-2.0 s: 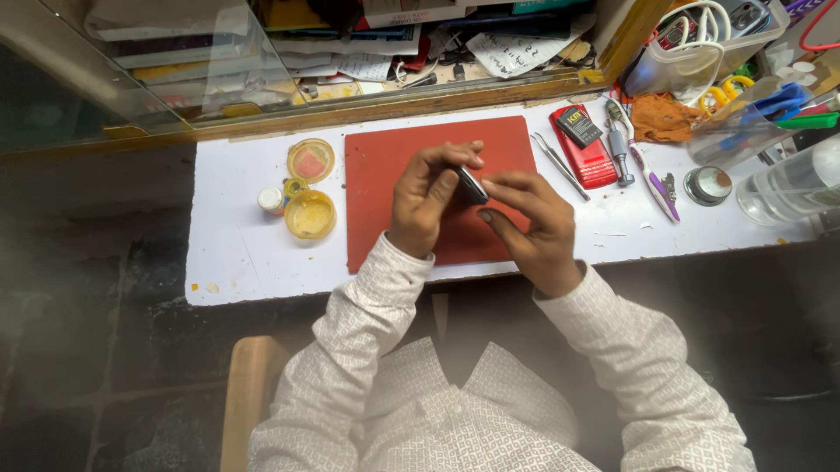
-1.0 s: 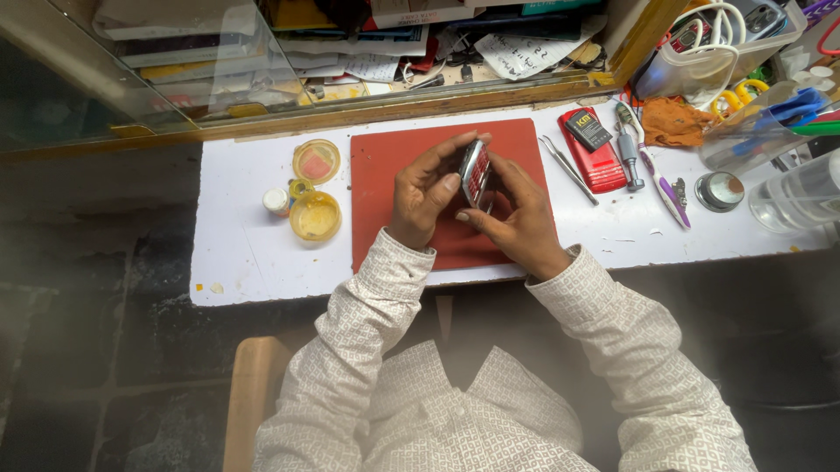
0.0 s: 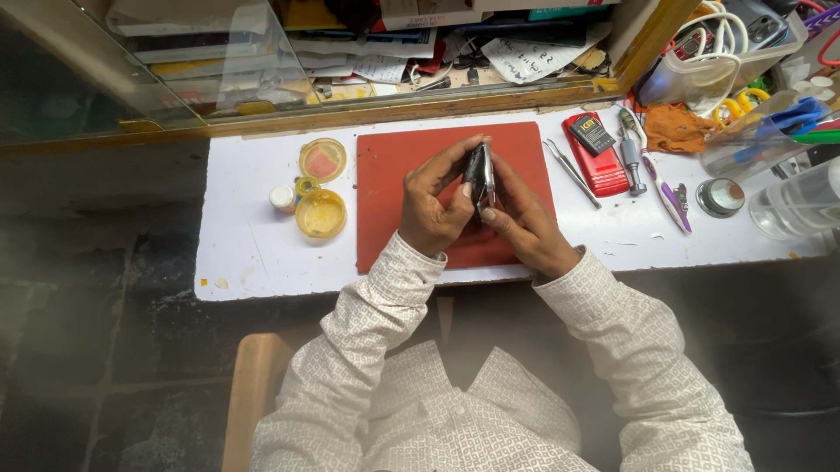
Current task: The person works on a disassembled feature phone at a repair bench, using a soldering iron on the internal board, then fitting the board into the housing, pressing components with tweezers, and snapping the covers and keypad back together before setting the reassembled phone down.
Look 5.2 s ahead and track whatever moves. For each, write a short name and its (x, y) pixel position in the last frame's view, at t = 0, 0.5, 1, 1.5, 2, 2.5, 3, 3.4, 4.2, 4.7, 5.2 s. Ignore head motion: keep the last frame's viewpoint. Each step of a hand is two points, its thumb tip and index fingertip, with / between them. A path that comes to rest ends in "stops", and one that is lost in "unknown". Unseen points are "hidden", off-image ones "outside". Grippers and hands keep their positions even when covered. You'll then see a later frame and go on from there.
black feature phone body: (482, 178) (482, 179) (479, 177) (483, 176) (498, 185) (519, 207) (515, 207) (471, 205) (474, 194) stops
left hand: (464, 188)/(476, 136) (468, 182)/(476, 134) (458, 173)/(473, 129) (467, 180)/(481, 134) (503, 195)/(501, 159) (516, 220)/(516, 189) (509, 220)/(509, 191) (448, 199)/(453, 180) (437, 190)/(439, 176) (423, 187)/(428, 176) (411, 179)/(430, 171)
right hand: (486, 214)/(489, 156) (490, 211)/(491, 155) (491, 207)/(492, 152) (482, 215)/(492, 154) (480, 207)/(496, 170) (530, 214)/(531, 186) (526, 214)/(528, 190) (496, 210)/(492, 193) (505, 210)/(514, 183) (512, 214)/(523, 188) (507, 216)/(510, 199)

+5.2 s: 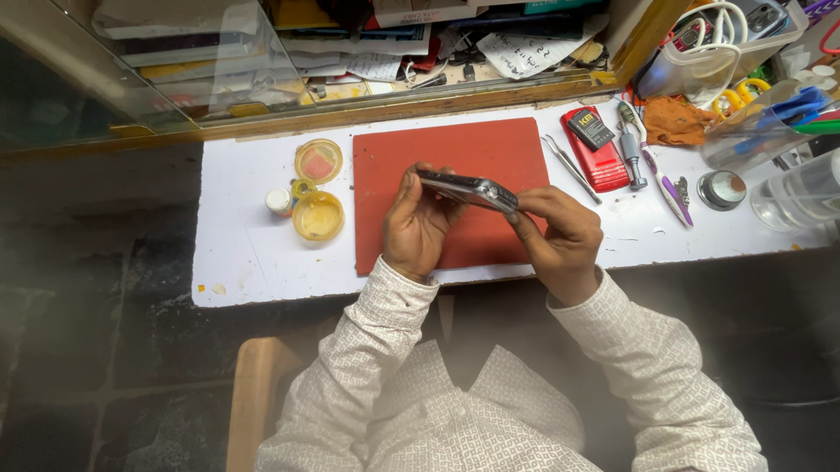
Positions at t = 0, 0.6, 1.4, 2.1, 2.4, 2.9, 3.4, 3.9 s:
black feature phone body: (469, 190) (498, 203) (469, 185) (479, 196) (467, 202) (466, 211) stops
left hand: (408, 178)/(428, 170) (478, 209)/(465, 162) (422, 176)/(432, 158) (450, 200)/(447, 187) (448, 226)/(442, 186) (433, 233)/(423, 194) (378, 214)/(373, 190) (372, 167)/(372, 166)
right hand: (506, 213)/(509, 196) (508, 227)/(518, 195) (497, 202)/(499, 175) (498, 214)/(506, 189) (485, 225)/(489, 205) (553, 188)/(554, 177) (636, 162)/(647, 146) (641, 164)/(647, 148)

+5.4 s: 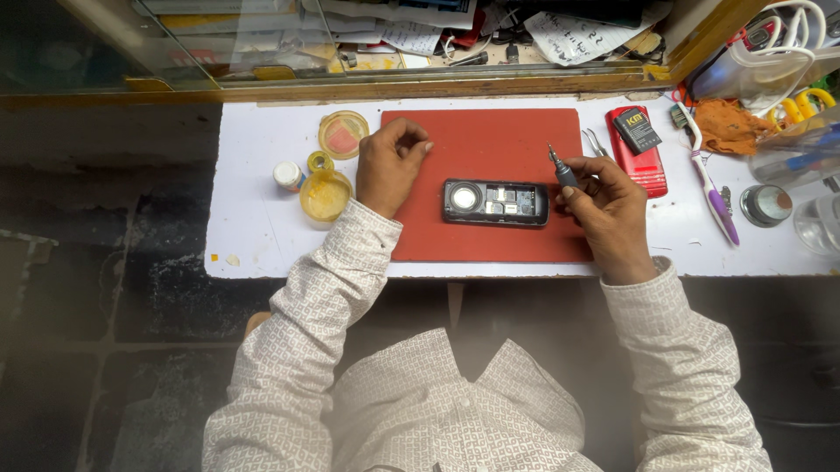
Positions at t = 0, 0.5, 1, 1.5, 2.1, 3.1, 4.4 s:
gray precision screwdriver: (566, 178) (565, 176) (569, 176) (547, 163) (511, 173) (495, 175) (513, 199)
left hand: (429, 145)/(423, 141) (407, 132)/(417, 118) (436, 301)/(442, 284) (415, 263)/(409, 245) (446, 274)/(432, 261) (437, 175)/(439, 164) (455, 193)/(457, 188)
right hand: (566, 190)/(566, 168) (565, 188)/(563, 166) (569, 190)/(570, 162) (549, 174)/(547, 146) (510, 177)/(506, 155) (504, 177)/(500, 164) (518, 211)/(522, 189)

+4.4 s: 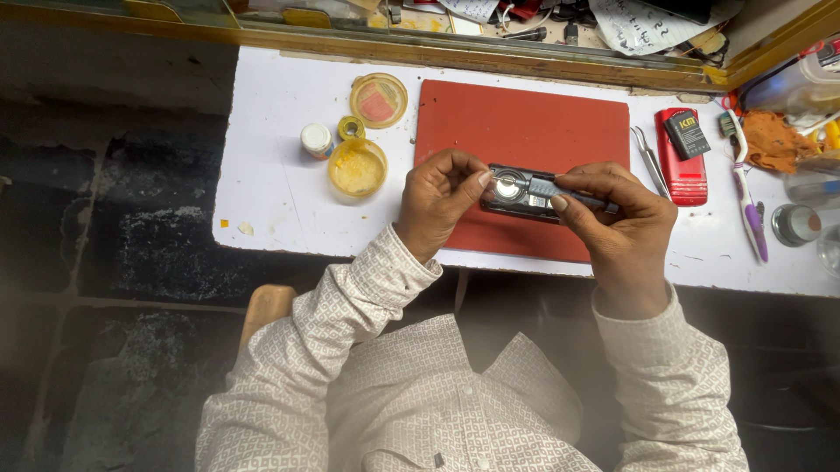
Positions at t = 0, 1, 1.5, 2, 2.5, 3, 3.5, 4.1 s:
gray precision screwdriver: (558, 193) (554, 187) (624, 197) (635, 233) (626, 231) (613, 215) (614, 209) (615, 206)
left hand: (485, 177)/(486, 172) (480, 174)/(482, 173) (500, 206)/(497, 164) (492, 221)/(497, 165) stops
right hand: (554, 204)/(562, 182) (550, 199)/(563, 178) (615, 205)/(642, 182) (637, 246)/(649, 223) (623, 244)/(634, 225) (602, 231)/(613, 195) (597, 223)/(607, 179) (597, 218)/(605, 173)

